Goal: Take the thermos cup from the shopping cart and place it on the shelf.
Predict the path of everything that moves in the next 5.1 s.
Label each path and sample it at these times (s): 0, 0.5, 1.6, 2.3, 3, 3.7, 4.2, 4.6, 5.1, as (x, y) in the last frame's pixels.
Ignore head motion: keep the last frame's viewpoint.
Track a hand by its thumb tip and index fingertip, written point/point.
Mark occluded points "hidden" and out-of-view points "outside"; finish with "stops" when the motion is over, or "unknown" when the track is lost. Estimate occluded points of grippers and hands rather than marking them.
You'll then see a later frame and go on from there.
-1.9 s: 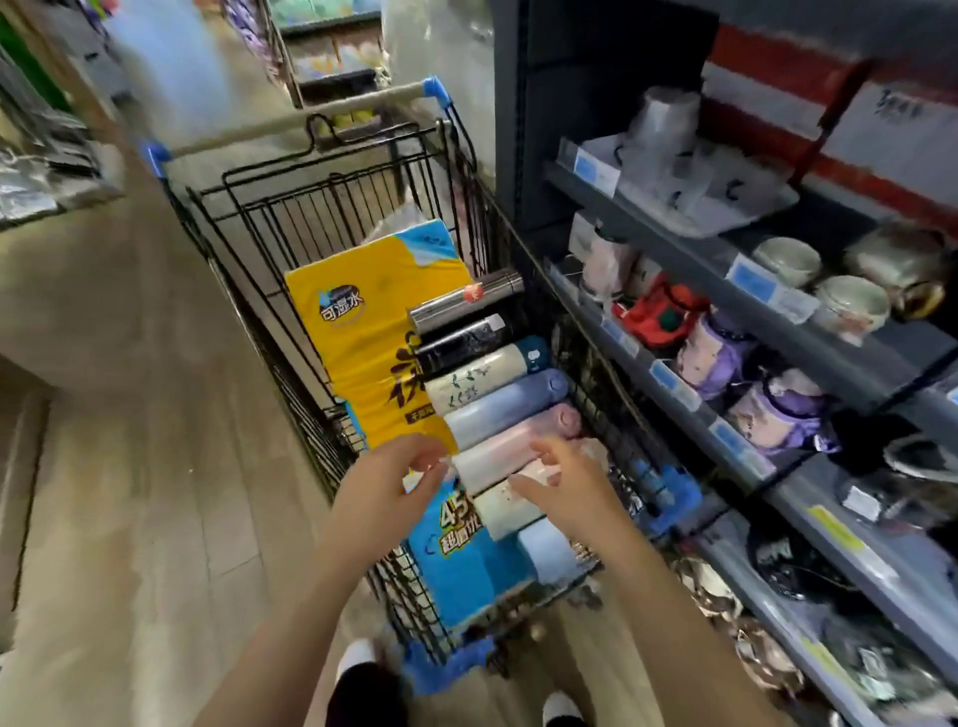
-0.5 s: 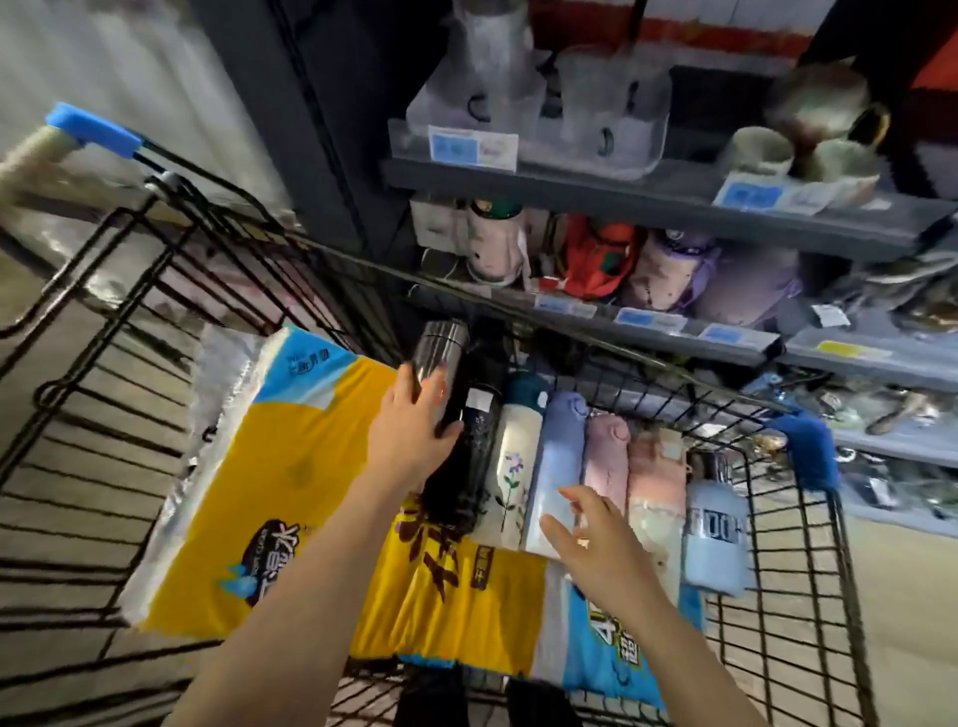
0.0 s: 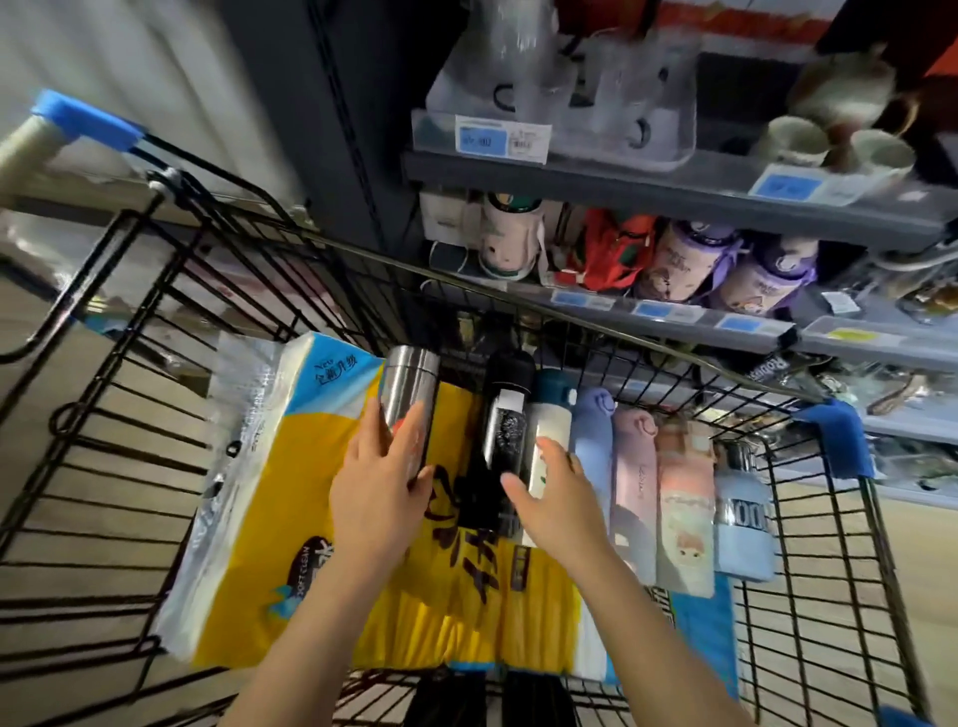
stainless steel thermos with red sticker: (400, 427) (384, 437) (371, 477) outside outside outside outside outside outside
black thermos: (498, 442) (494, 428) (504, 455) outside outside outside outside outside outside
left hand: (431, 482)/(417, 407) (421, 489)/(402, 416) (418, 500)/(398, 430) outside outside outside outside outside outside
right hand: (505, 468)/(536, 430) (478, 459)/(517, 394) (469, 459)/(537, 379) outside outside outside outside outside outside

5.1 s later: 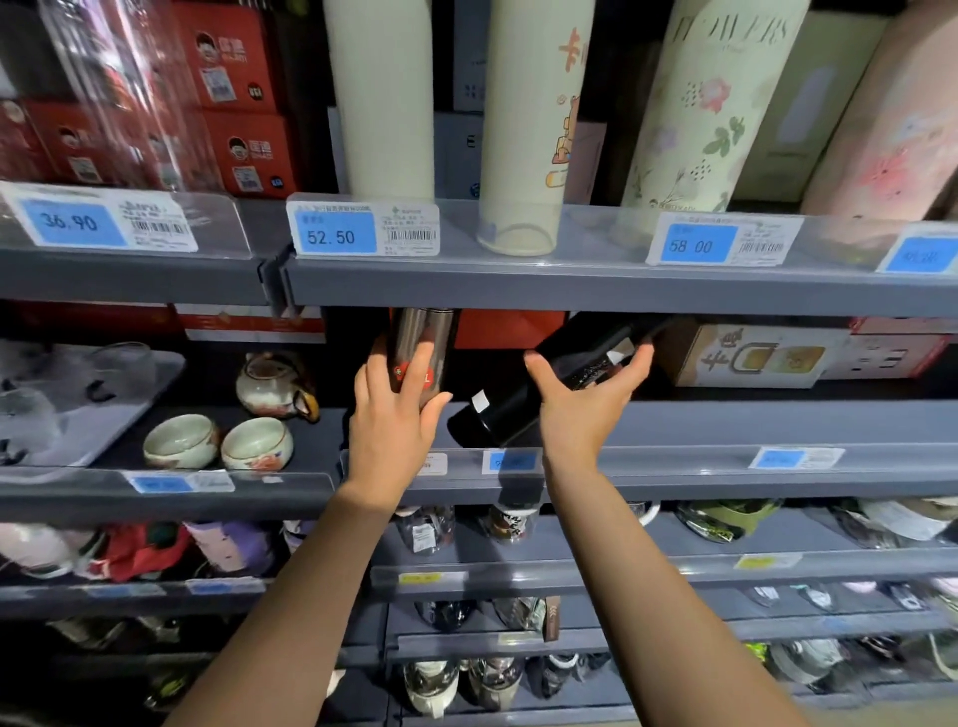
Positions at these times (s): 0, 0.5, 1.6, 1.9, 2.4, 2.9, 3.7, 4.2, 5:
stainless steel thermos with red sticker: (415, 367) (391, 369) (399, 372) (398, 371) (402, 378) (413, 373) stops
black thermos: (557, 378) (525, 373) (539, 372) stops
left hand: (441, 393)/(418, 344) (433, 407)/(392, 338) (437, 418)/(391, 348) (434, 413)/(388, 356) (433, 429)/(383, 358) (456, 414)/(380, 354) (462, 404)/(367, 362) (165, 689)/(56, 643) outside
right hand: (534, 355)/(638, 341) (485, 381)/(583, 346) (497, 393)/(574, 337) (494, 397)/(577, 339) (501, 401)/(587, 334) (527, 427)/(596, 357) (547, 508)/(563, 435) (177, 696)/(188, 619) outside

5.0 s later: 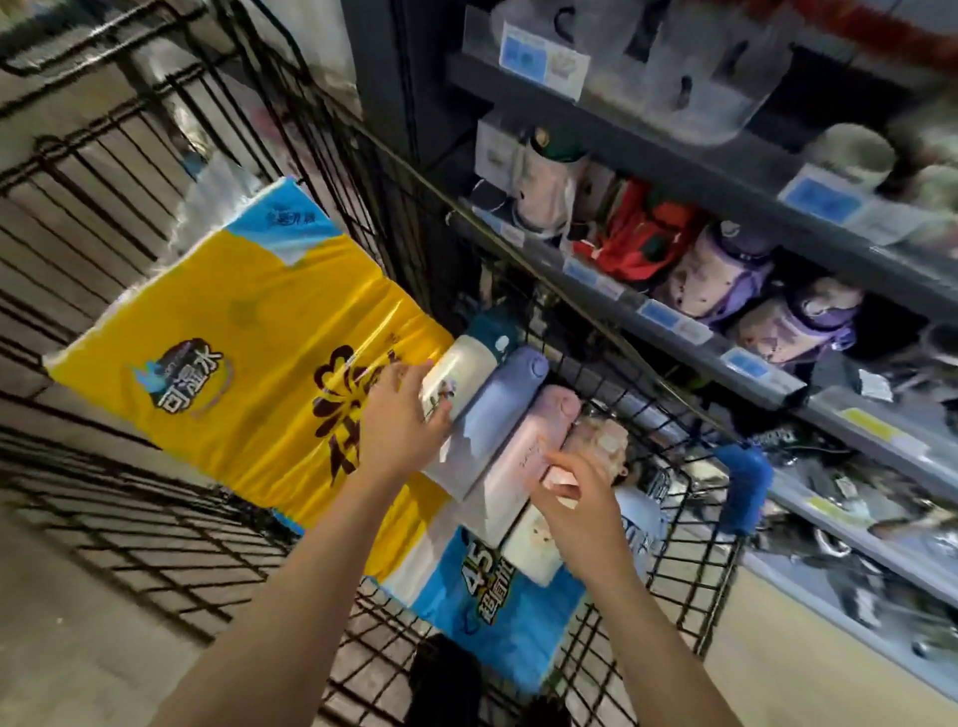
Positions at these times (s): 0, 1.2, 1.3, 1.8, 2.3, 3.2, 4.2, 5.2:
cream floral thermos with teal lid: (454, 375) (328, 385) (340, 389) (349, 400) (383, 397) outside outside outside
blue gradient thermos: (488, 420) (484, 414) (479, 414) (460, 429) (498, 458) hidden outside outside
left hand: (446, 397)/(425, 354) (337, 447)/(320, 372) (345, 458)/(331, 374) (363, 446)/(348, 381) (403, 433)/(362, 367) outside outside outside
right hand: (528, 479)/(536, 456) (446, 420)/(500, 370) (441, 427)/(494, 373) (426, 435)/(485, 381) (457, 475)/(545, 401) unknown

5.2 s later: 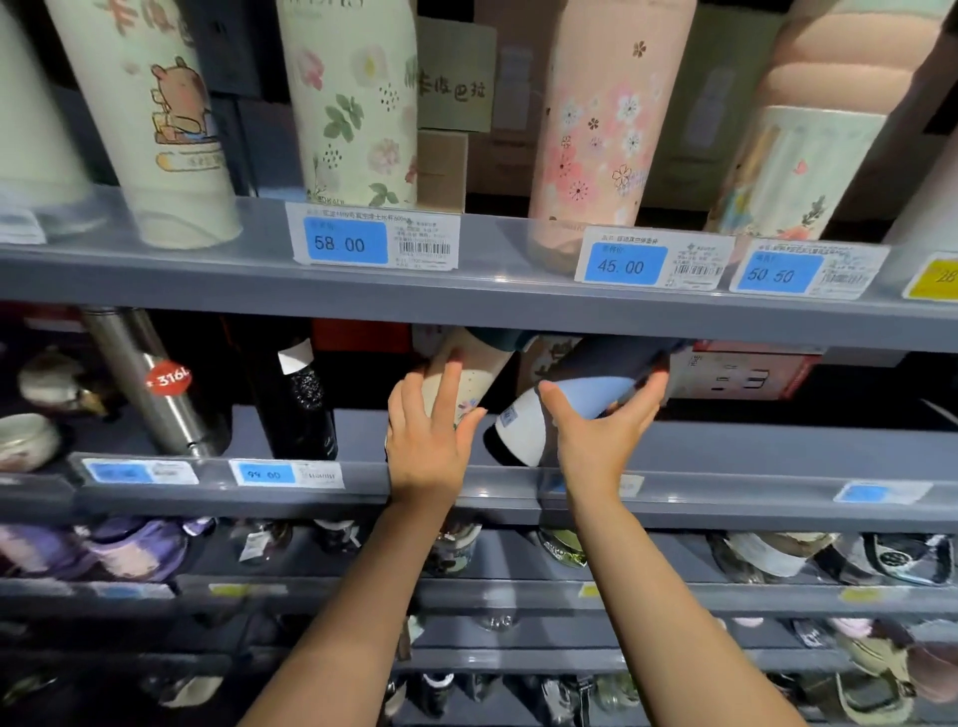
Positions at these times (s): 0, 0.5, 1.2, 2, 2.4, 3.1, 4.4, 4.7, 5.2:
cream floral thermos with teal lid: (457, 382) (441, 385) (408, 394) stops
blue gradient thermos: (581, 397) (565, 398) (527, 401) (527, 404) (537, 404) stops
left hand: (479, 404)/(447, 357) (462, 406)/(418, 366) (436, 426)/(402, 374) (430, 432)/(408, 378) (427, 457)/(413, 404) outside outside outside outside
right hand: (544, 383)/(651, 358) (519, 415)/(621, 362) (501, 432)/(567, 365) (507, 436)/(573, 370) (514, 447)/(586, 380) (156, 654)/(183, 576) outside outside outside

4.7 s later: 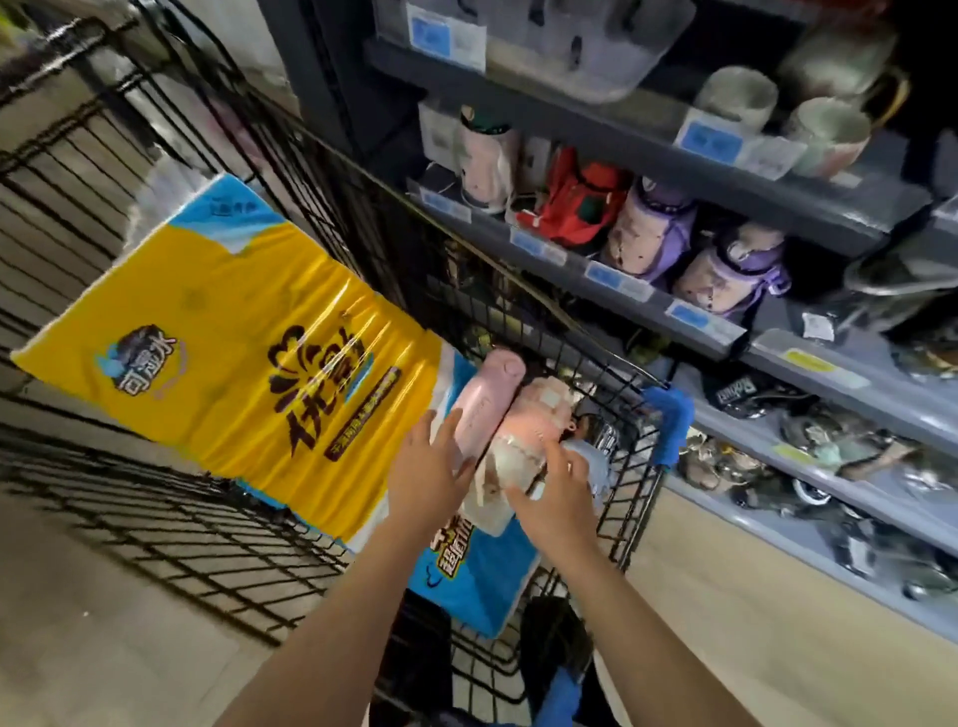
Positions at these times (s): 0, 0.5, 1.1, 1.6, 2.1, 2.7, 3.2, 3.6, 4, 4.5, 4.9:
pink gradient thermos: (479, 417) (477, 411) (392, 385) (388, 381) (567, 465) outside outside outside outside outside outside
peach and cream patterned bottle: (518, 453) (518, 453) (519, 438) (481, 446) (733, 599) hidden hidden outside hidden outside outside
left hand: (477, 451)/(456, 401) (470, 454)/(481, 403) (393, 436)/(397, 380) (389, 436)/(393, 366) (584, 565)/(588, 484) unknown
right hand: (511, 477)/(540, 430) (502, 479)/(547, 452) (475, 452)/(534, 417) (446, 446)/(510, 406) (674, 625)/(873, 610) unknown

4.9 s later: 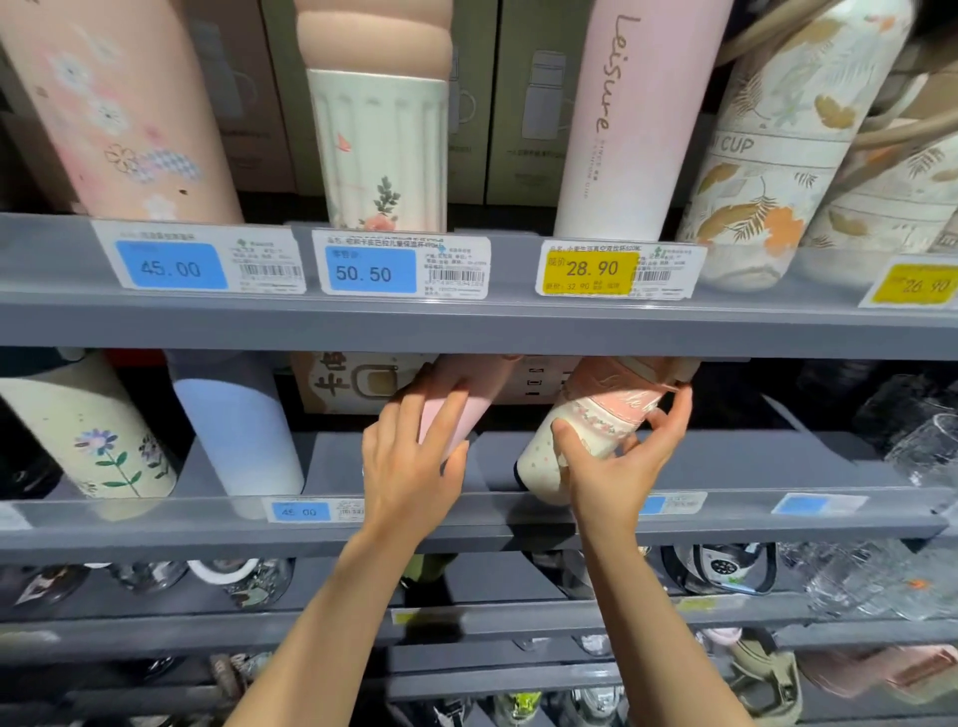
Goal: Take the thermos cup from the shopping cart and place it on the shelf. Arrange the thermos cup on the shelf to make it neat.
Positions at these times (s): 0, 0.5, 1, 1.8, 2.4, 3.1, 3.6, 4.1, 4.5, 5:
pink gradient thermos: (449, 412) (413, 413) (374, 419) (404, 421) (408, 417) hidden hidden hidden hidden hidden
peach and cream patterned bottle: (599, 423) (564, 423) (558, 424) (564, 423) (567, 416) hidden hidden hidden hidden hidden
left hand: (454, 446)/(453, 392) (433, 454)/(407, 391) (425, 450)/(367, 394) (440, 456)/(390, 401) (432, 542)/(404, 495) unknown
right hand: (556, 422)/(675, 382) (522, 443)/(632, 385) (518, 446)/(613, 388) (525, 457)/(605, 385) (511, 542)/(516, 502) outside unknown

